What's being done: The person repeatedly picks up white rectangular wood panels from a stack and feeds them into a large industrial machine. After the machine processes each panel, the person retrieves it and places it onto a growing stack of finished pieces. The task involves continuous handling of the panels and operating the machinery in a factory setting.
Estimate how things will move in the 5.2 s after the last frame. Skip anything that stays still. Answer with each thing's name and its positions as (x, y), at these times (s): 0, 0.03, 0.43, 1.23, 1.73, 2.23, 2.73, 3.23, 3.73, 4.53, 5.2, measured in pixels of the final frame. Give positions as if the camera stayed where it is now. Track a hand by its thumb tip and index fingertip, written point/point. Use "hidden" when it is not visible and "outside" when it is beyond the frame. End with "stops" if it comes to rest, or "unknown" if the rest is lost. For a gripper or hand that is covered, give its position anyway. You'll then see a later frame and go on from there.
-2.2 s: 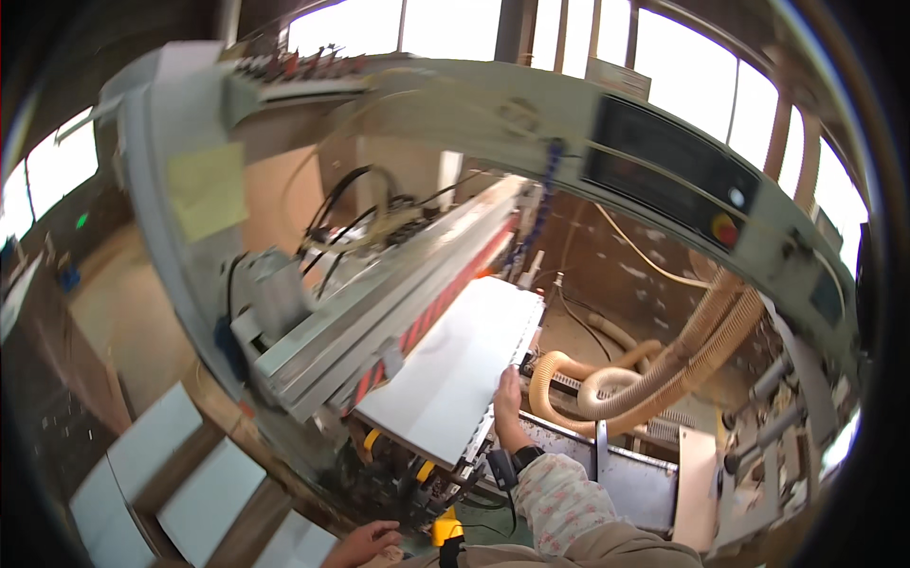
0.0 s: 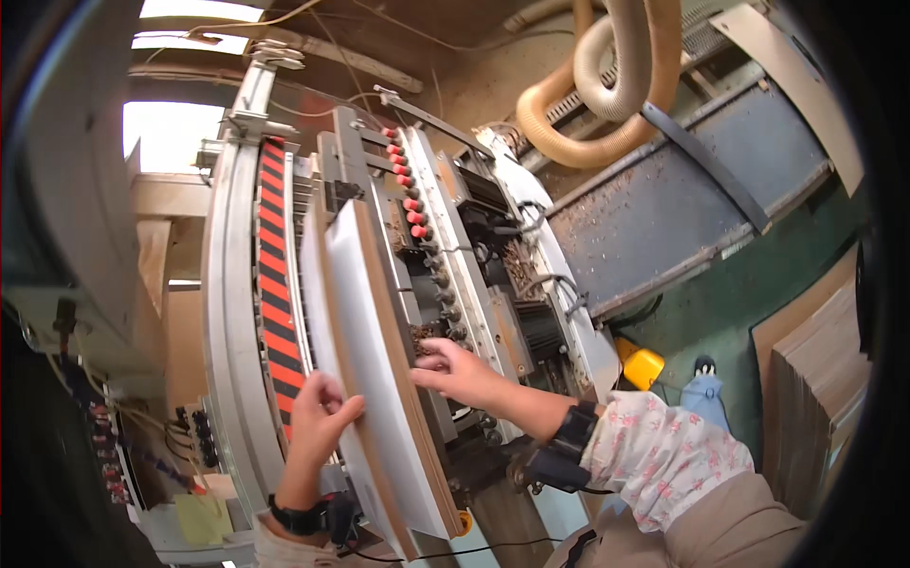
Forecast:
white drilled wood panels: (381, 362) (380, 364) (377, 357) (375, 349) (372, 370) (474, 345) hidden hidden hidden hidden hidden
white rectangular wood panel: (338, 376) (335, 377) (338, 374) (332, 369) (311, 384) (337, 304) hidden hidden hidden hidden hidden
left hand: (360, 399)/(337, 400) (354, 401)/(330, 401) (361, 400)/(336, 396) (346, 405)/(365, 394) (305, 413)/(312, 405) (373, 382)/(375, 371) (600, 489)/(608, 451) unknown
right hand: (419, 374)/(430, 348) (408, 375)/(423, 343) (354, 384)/(403, 324) (350, 366)/(400, 305) (368, 355)/(393, 343) (515, 384)/(512, 360) unknown

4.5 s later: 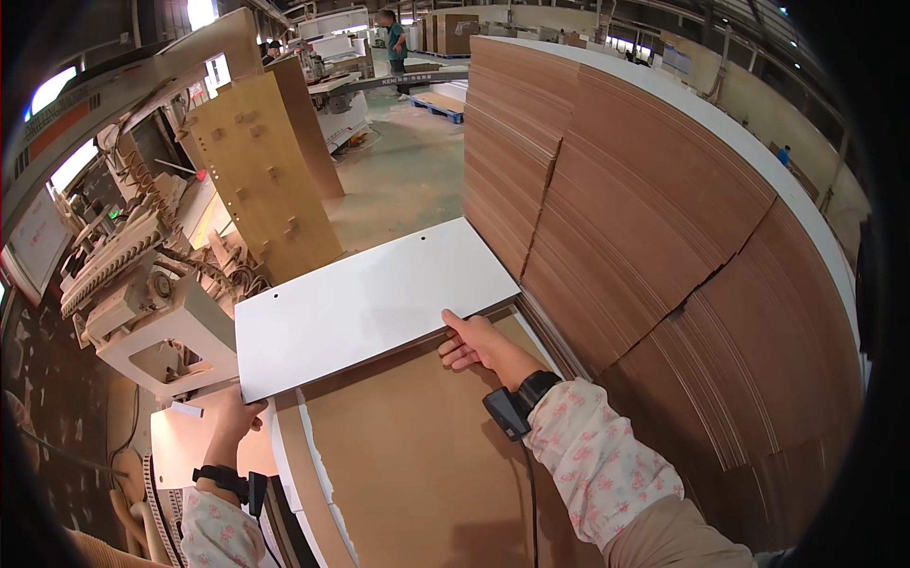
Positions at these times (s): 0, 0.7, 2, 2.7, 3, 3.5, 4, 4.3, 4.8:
left hand: (267, 404)/(258, 397) (269, 395)/(263, 397) outside outside outside outside outside unknown

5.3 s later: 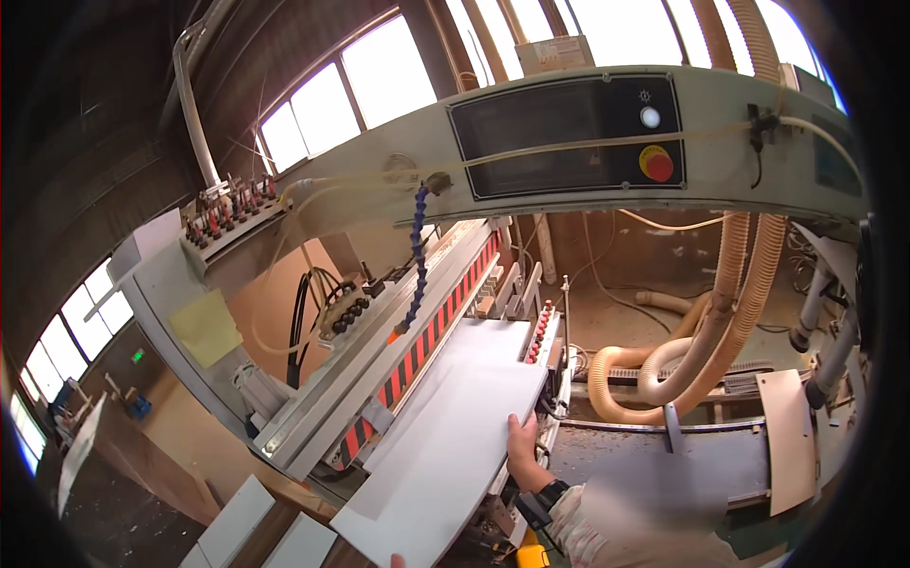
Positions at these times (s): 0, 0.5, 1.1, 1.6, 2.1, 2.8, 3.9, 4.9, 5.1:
white rectangular wood panel: (441, 461) (448, 401) (462, 389) (448, 397) (432, 411) (452, 413) (484, 381) (471, 390) (473, 390)
left hand: (394, 558)/(399, 552) (407, 510)/(405, 515) (403, 500)/(407, 498) (405, 500)/(411, 491) (426, 487)/(423, 479) (418, 525)/(421, 516) (471, 562)/(479, 556) (481, 428)/(461, 422) (481, 423)/(461, 418)
right hand: (511, 416)/(525, 407) (490, 377)/(517, 370) (531, 365)/(532, 364) (517, 352)/(531, 342) (499, 369)/(518, 352) (516, 378)/(532, 361) (615, 465)/(608, 467) (627, 485)/(618, 486) (599, 499)/(590, 503)

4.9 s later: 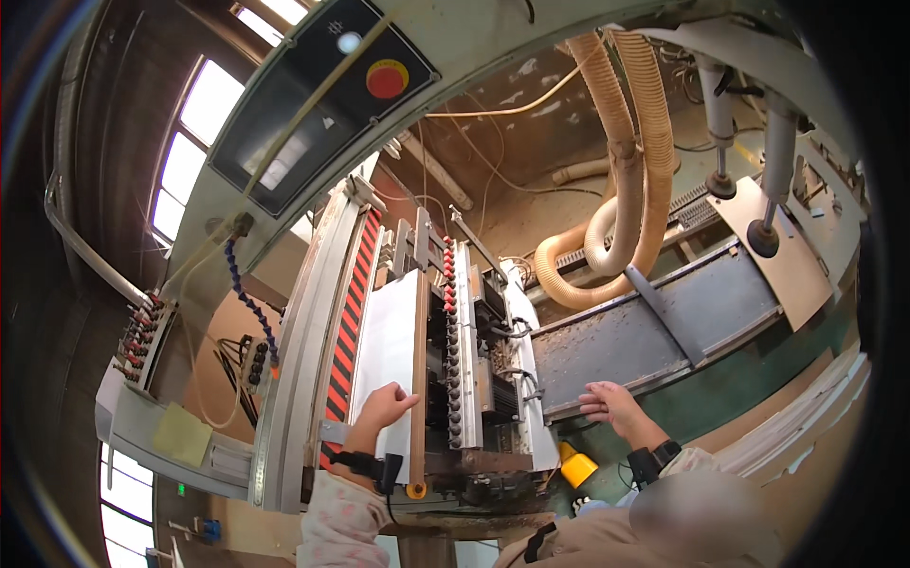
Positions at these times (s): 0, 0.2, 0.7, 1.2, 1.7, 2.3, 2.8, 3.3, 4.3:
white rectangular wood panel: hidden hidden (415, 369) (398, 369) (486, 362) (842, 406) hidden hidden hidden
white rectangular wood panel: (387, 369) (394, 367) (390, 358) (363, 361) (381, 341) hidden hidden hidden hidden
left hand: (417, 398)/(400, 400) (421, 391)/(402, 394) (401, 386)/(387, 386) (363, 379)/(348, 375) (387, 384)/(378, 382) (678, 438)/(686, 446) unknown
right hand: (596, 387)/(589, 391) (578, 410)/(572, 415) (484, 409)/(480, 414) (410, 371)/(417, 381) (503, 395)/(502, 391) (818, 439)/(817, 424) unknown

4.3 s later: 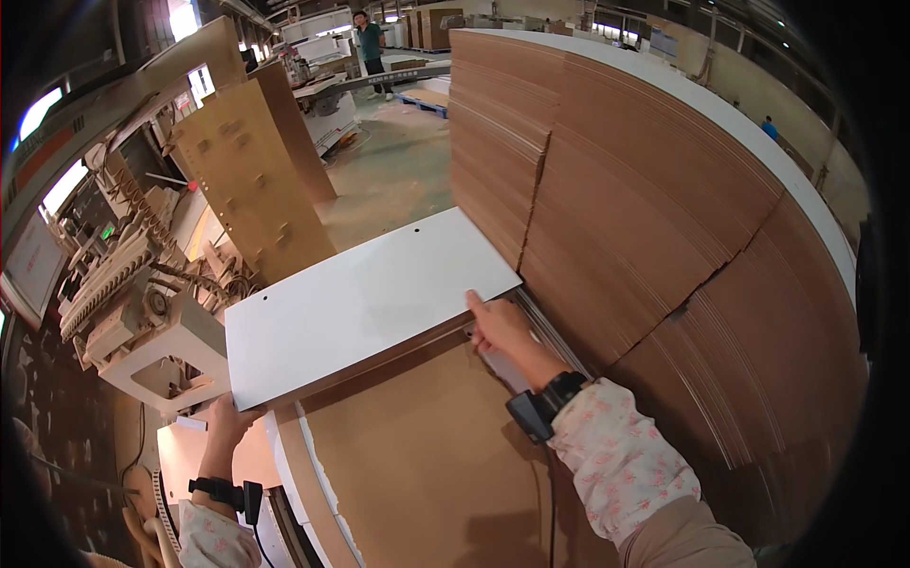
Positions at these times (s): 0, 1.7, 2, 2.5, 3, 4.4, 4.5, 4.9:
white rectangular wood panel: (370, 305) (338, 308) (316, 325) hidden hidden hidden hidden hidden
left hand: (262, 411)/(249, 406) (264, 424)/(251, 402) outside outside outside outside outside outside
right hand: (471, 297)/(480, 331) (474, 335)/(474, 333) (521, 421)/(506, 428) unknown

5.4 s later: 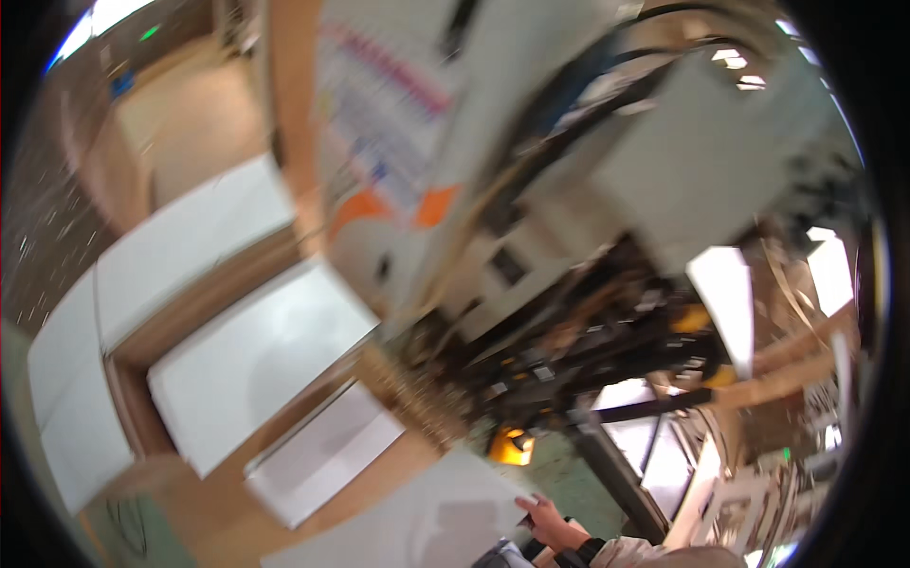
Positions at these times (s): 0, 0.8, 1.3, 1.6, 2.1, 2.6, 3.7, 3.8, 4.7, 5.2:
white rectangular wood panel: (419, 525) (778, 376) (783, 289) (773, 267) (786, 263) (788, 259) (767, 259) (766, 260) (768, 269) (804, 303)
left hand: (303, 565)/(305, 560) (603, 511)/(572, 484) (717, 386)/(683, 375) (691, 349)/(679, 354) (694, 327)/(682, 330) (721, 327)/(693, 317) (730, 363)/(712, 297) (734, 362)/(710, 294) (536, 500)/(527, 477) (743, 466)/(734, 448)
right hand: (518, 499)/(519, 498) (754, 358)/(742, 344) (738, 283)/(726, 289) (730, 262)/(721, 269) (751, 278)/(734, 274) (744, 256)/(729, 249) (708, 294)/(715, 281) (709, 295)/(715, 281) (729, 307)/(721, 307) (733, 455)/(725, 452)

